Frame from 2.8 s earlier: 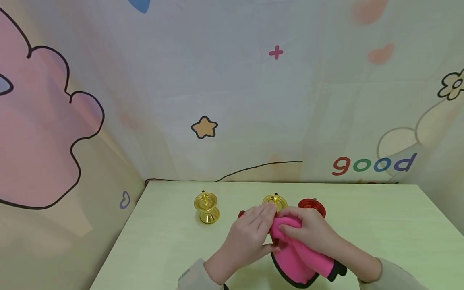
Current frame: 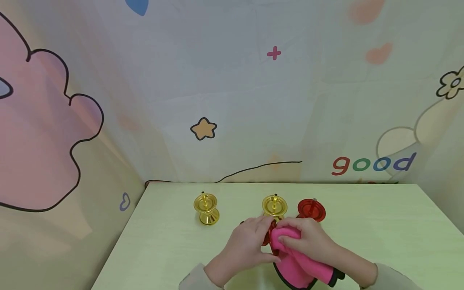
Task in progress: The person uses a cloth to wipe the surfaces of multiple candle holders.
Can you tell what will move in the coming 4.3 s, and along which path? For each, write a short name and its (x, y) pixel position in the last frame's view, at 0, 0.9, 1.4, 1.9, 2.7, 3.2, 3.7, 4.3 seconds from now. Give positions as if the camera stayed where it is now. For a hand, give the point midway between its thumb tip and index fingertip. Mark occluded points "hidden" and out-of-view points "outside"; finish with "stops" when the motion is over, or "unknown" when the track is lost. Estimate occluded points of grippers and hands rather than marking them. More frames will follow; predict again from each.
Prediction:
pink cloth with black trim: (299, 262) (304, 243) (296, 250) (291, 253) (305, 253) (304, 257) (308, 257) (301, 255)
red metal candle holder: (267, 236) (261, 227) (264, 227) (259, 223) (269, 238) (269, 240) (271, 244) (272, 229)
left hand: (278, 233) (269, 220) (271, 219) (265, 215) (278, 230) (273, 223) (274, 224) (277, 221)
right hand: (276, 227) (291, 205) (278, 212) (273, 214) (278, 218) (280, 218) (281, 218) (283, 211)

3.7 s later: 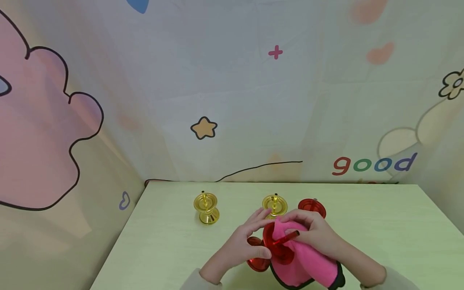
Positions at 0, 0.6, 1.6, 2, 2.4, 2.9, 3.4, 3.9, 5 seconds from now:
pink cloth with black trim: (307, 259) (301, 257) (304, 256) (303, 253) (303, 255) (305, 252) (304, 255) (313, 252) (293, 253)
red metal candle holder: (271, 246) (272, 231) (272, 231) (273, 231) (272, 228) (274, 230) (271, 230) (275, 244) (257, 221)
left hand: (274, 226) (277, 222) (278, 223) (273, 217) (279, 220) (274, 216) (278, 222) (281, 233) (259, 206)
right hand: (281, 219) (283, 213) (283, 213) (285, 210) (285, 211) (287, 209) (284, 212) (284, 216) (280, 222)

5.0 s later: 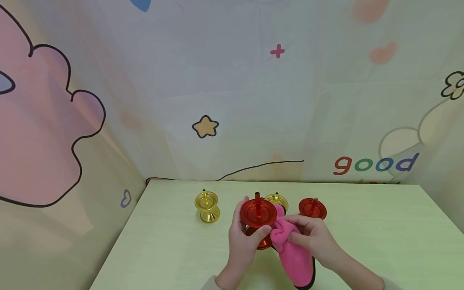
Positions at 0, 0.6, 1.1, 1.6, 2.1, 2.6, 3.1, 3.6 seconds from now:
pink cloth with black trim: (294, 252) (299, 253) (302, 255) (304, 254) (300, 253) (303, 251) (307, 251) (302, 248)
red metal candle holder: (258, 220) (269, 233) (271, 231) (275, 233) (273, 226) (275, 227) (277, 230) (274, 223)
left hand: (259, 205) (267, 214) (266, 213) (265, 208) (269, 207) stops
right hand: (281, 221) (283, 217) (288, 218) (290, 216) (289, 214) stops

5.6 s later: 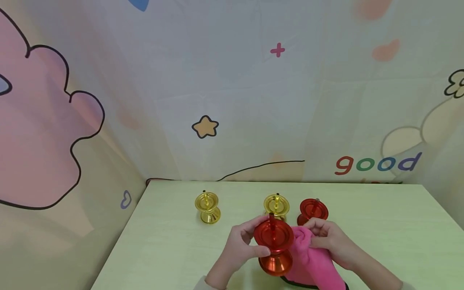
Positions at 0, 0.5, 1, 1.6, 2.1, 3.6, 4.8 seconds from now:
pink cloth with black trim: (312, 262) (316, 254) (321, 256) (322, 256) (324, 257) (342, 250) (330, 235)
red metal candle holder: (274, 245) (250, 206) (246, 201) (246, 204) (243, 205) stops
gold metal candle holder: (276, 206) (276, 206) (276, 206) (276, 206) (276, 206) (281, 210) (290, 233)
left hand: (270, 222) (249, 195) (245, 192) (246, 195) (244, 197) (276, 199) (289, 218)
right hand: (301, 230) (313, 226) (317, 226) (318, 227) (320, 227) (340, 221) (329, 204)

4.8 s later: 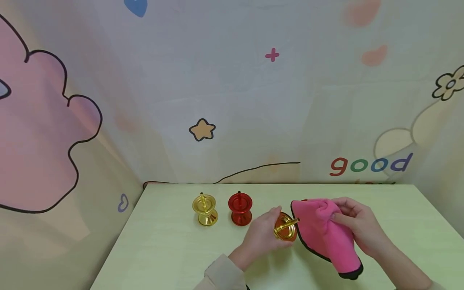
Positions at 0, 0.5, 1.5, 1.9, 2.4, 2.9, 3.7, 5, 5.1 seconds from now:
pink cloth with black trim: (325, 234) (322, 243) (319, 249) (322, 233) (319, 242) (317, 258) (318, 258) (316, 263) (315, 261)
gold metal candle holder: (283, 227) (289, 230) (284, 230) (283, 231) (282, 230) (281, 232) (280, 230) (277, 237) (278, 236)
left hand: (286, 218) (293, 220) (291, 224) (291, 224) (291, 222) (294, 224) (294, 226) (288, 230) (289, 231)
right hand: (323, 204) (304, 208) (307, 215) (308, 214) (293, 221) (291, 220) (293, 219) (288, 230) (289, 228)

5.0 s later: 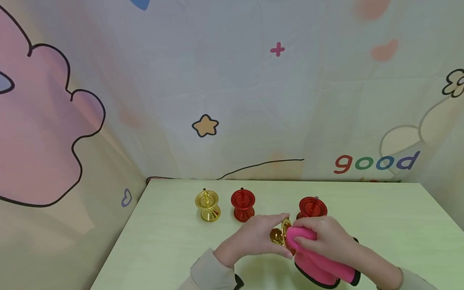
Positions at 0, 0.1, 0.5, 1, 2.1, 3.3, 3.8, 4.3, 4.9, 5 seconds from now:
pink cloth with black trim: (319, 261) (318, 260) (319, 261) (317, 261) (318, 248) (306, 255) (312, 252) (318, 255) stops
gold metal candle holder: (281, 235) (281, 234) (282, 233) (281, 234) (275, 232) (273, 227) (278, 233) (281, 238) (282, 245) (284, 242)
left hand: (291, 228) (292, 229) (292, 229) (291, 232) (281, 226) (281, 218) (285, 225) (285, 230) (283, 222) (282, 220)
right hand: (292, 228) (292, 226) (293, 227) (291, 226) (300, 211) (285, 218) (285, 219) (290, 221) (292, 220) (293, 217)

